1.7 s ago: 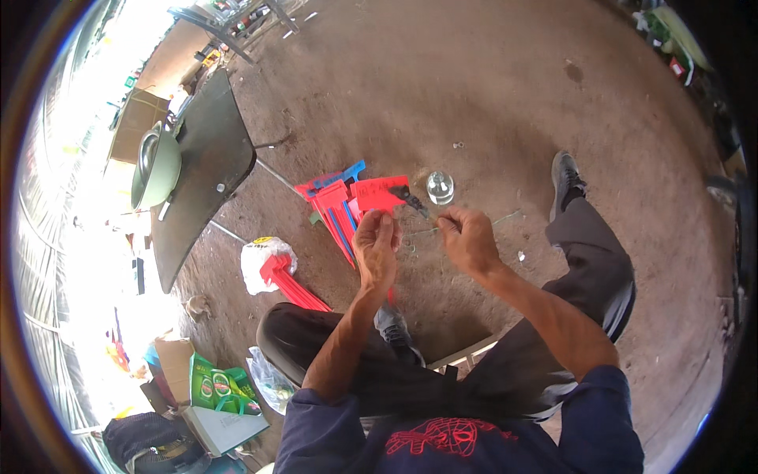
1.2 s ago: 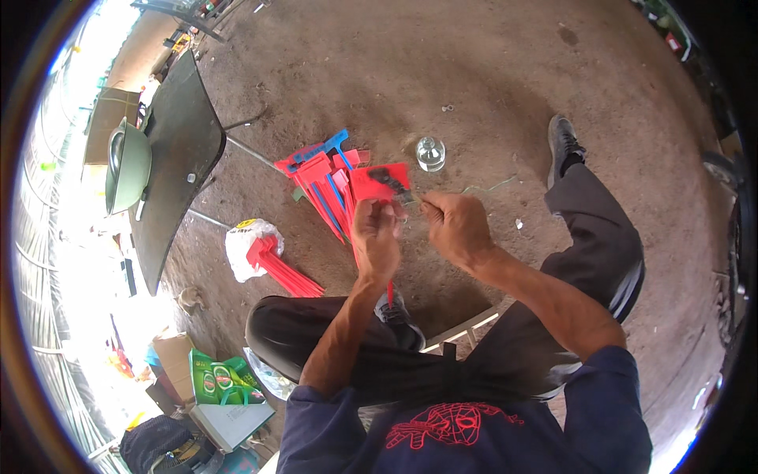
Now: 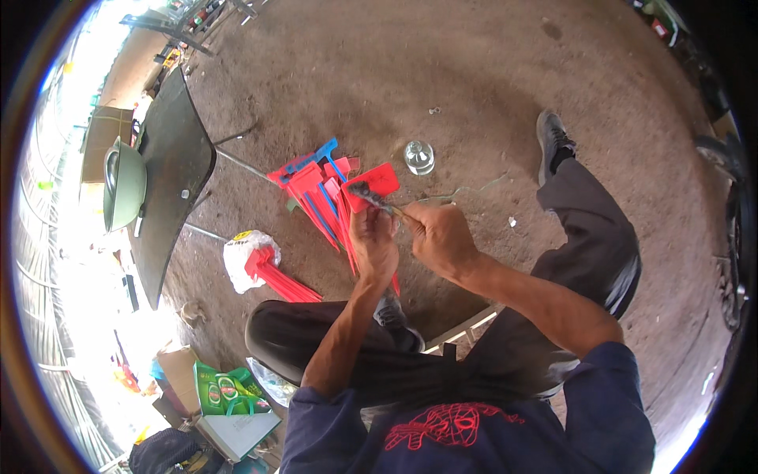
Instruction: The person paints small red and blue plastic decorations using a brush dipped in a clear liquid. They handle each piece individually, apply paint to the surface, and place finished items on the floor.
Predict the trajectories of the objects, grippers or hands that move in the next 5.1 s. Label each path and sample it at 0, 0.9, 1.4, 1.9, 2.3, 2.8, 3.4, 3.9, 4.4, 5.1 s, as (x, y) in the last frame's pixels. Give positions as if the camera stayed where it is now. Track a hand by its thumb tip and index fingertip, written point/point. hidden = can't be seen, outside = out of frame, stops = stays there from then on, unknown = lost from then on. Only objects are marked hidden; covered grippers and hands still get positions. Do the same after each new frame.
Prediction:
stick brush with dark cloth tip: (380, 203) (391, 196) (381, 207) (387, 202) (402, 188) (403, 192) (400, 198) (404, 192) (402, 192) (404, 183)
right hand: (411, 217)/(414, 218) (414, 212)/(417, 213) (416, 214)/(416, 216) (422, 215)/(421, 216) (423, 211)/(423, 214) (423, 216)/(426, 220) (420, 218)/(421, 221) (419, 211)/(418, 225) (419, 214)/(422, 221) (425, 207)/(429, 212)

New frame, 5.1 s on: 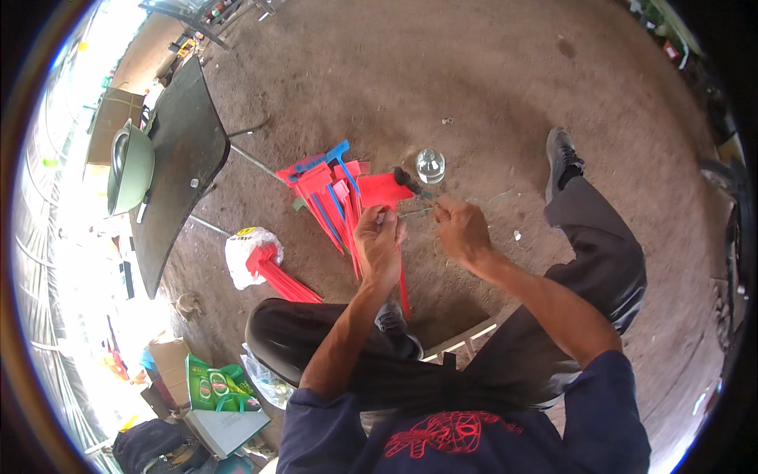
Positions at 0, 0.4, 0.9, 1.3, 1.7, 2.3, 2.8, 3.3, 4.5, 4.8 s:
stick brush with dark cloth tip: (417, 190) (416, 194) (419, 189) (417, 189) (398, 206) (402, 199) (400, 207) (399, 214) (397, 212) (405, 193)
red plastic T-shaped label stake: (384, 191) (384, 193) (385, 191) (386, 192) (390, 196) (388, 196) (389, 196) (398, 197) (396, 196) (401, 200)
left hand: (390, 212)/(390, 209) (392, 214)/(388, 209) (392, 213)/(389, 208) (391, 212)/(389, 211) (397, 216)/(395, 212) (394, 217)/(392, 212) (394, 216)/(394, 212) (405, 221)/(407, 213) stops

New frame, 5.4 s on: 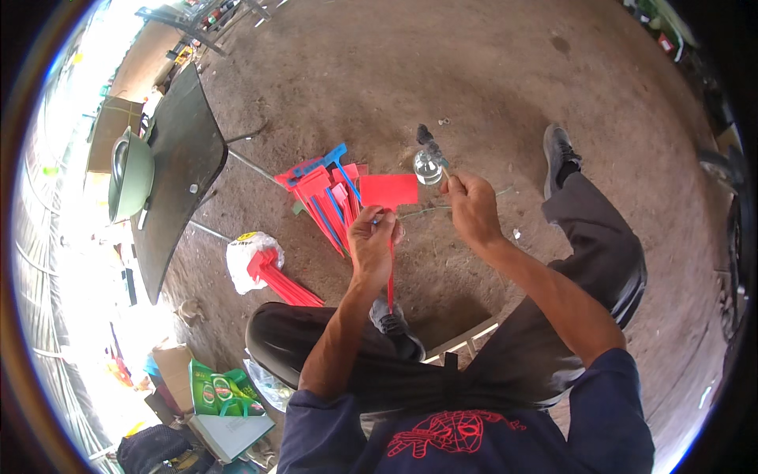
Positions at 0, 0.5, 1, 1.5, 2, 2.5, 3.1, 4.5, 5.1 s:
stick brush with dark cloth tip: (435, 152) (410, 190) (406, 188) (410, 187) (407, 201) (400, 209) (402, 186) (398, 195) (399, 207)
red plastic T-shaped label stake: (388, 192) (372, 186) (372, 187) (374, 187) (372, 191) (378, 195) (387, 195) (398, 200) (395, 197)
left hand: (394, 215)/(392, 209) (379, 207)/(377, 202) (379, 210)/(379, 208) (380, 210)/(378, 204) (379, 214)/(375, 209) (386, 216)/(382, 212) (390, 217)/(390, 217) (399, 221)/(400, 217) (396, 219)/(397, 218)
right hand: (449, 181)/(444, 193) (434, 208)/(433, 215) (430, 217)/(435, 222) (431, 216)/(434, 221) (433, 216)/(437, 222) (434, 223)/(435, 228) (431, 216)/(433, 221) (424, 220)/(426, 222) (430, 220)/(430, 224)

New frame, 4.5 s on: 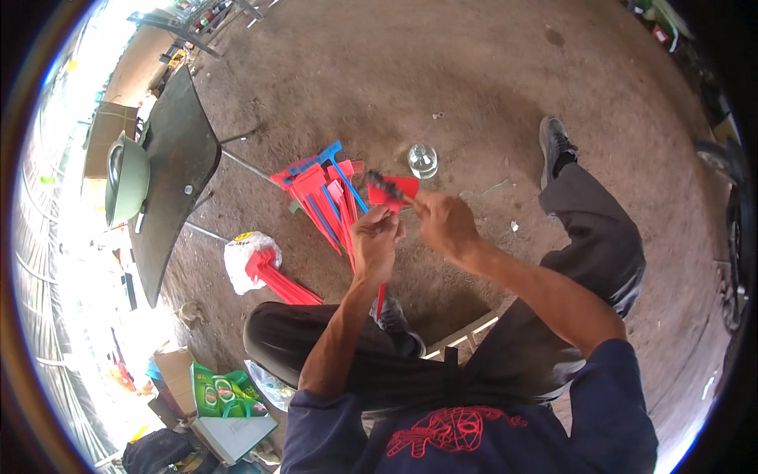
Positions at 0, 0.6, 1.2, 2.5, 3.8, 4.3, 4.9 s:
stick brush with dark cloth tip: (393, 191) (395, 203) (422, 156) (392, 186) (412, 195) (414, 200) (417, 199)
red plastic T-shaped label stake: (393, 196) (390, 193) (335, 172) (373, 184) (259, 263) stops
left hand: (395, 217)/(396, 213) (392, 215)/(393, 214) (356, 200)/(346, 189) (387, 207)/(387, 202) (277, 273)/(276, 277) (333, 215)/(324, 215) (326, 210)/(320, 210)
right hand: (420, 215)/(422, 217) (426, 215)/(426, 219) (440, 186)/(440, 203) (422, 210)/(422, 208) (431, 210)/(436, 221) (431, 216)/(436, 228) (439, 219)/(444, 230)

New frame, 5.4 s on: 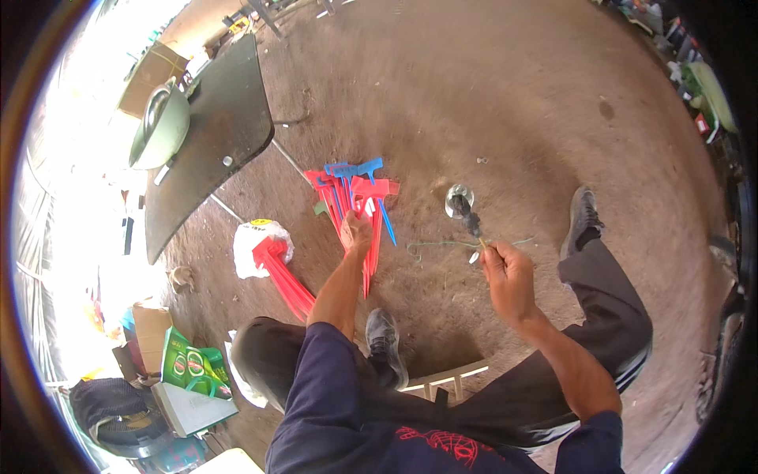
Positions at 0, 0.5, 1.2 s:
stick brush with dark cloth tip: (471, 222) (448, 160) (436, 173)
red plastic T-shaped label stake: (372, 190) (326, 169) (348, 193)
left hand: (363, 216)/(358, 216) (328, 192)/(332, 191) (340, 211)/(337, 212)
right hand: (488, 250)/(486, 264) (465, 195)/(456, 212) (450, 202)/(444, 220)

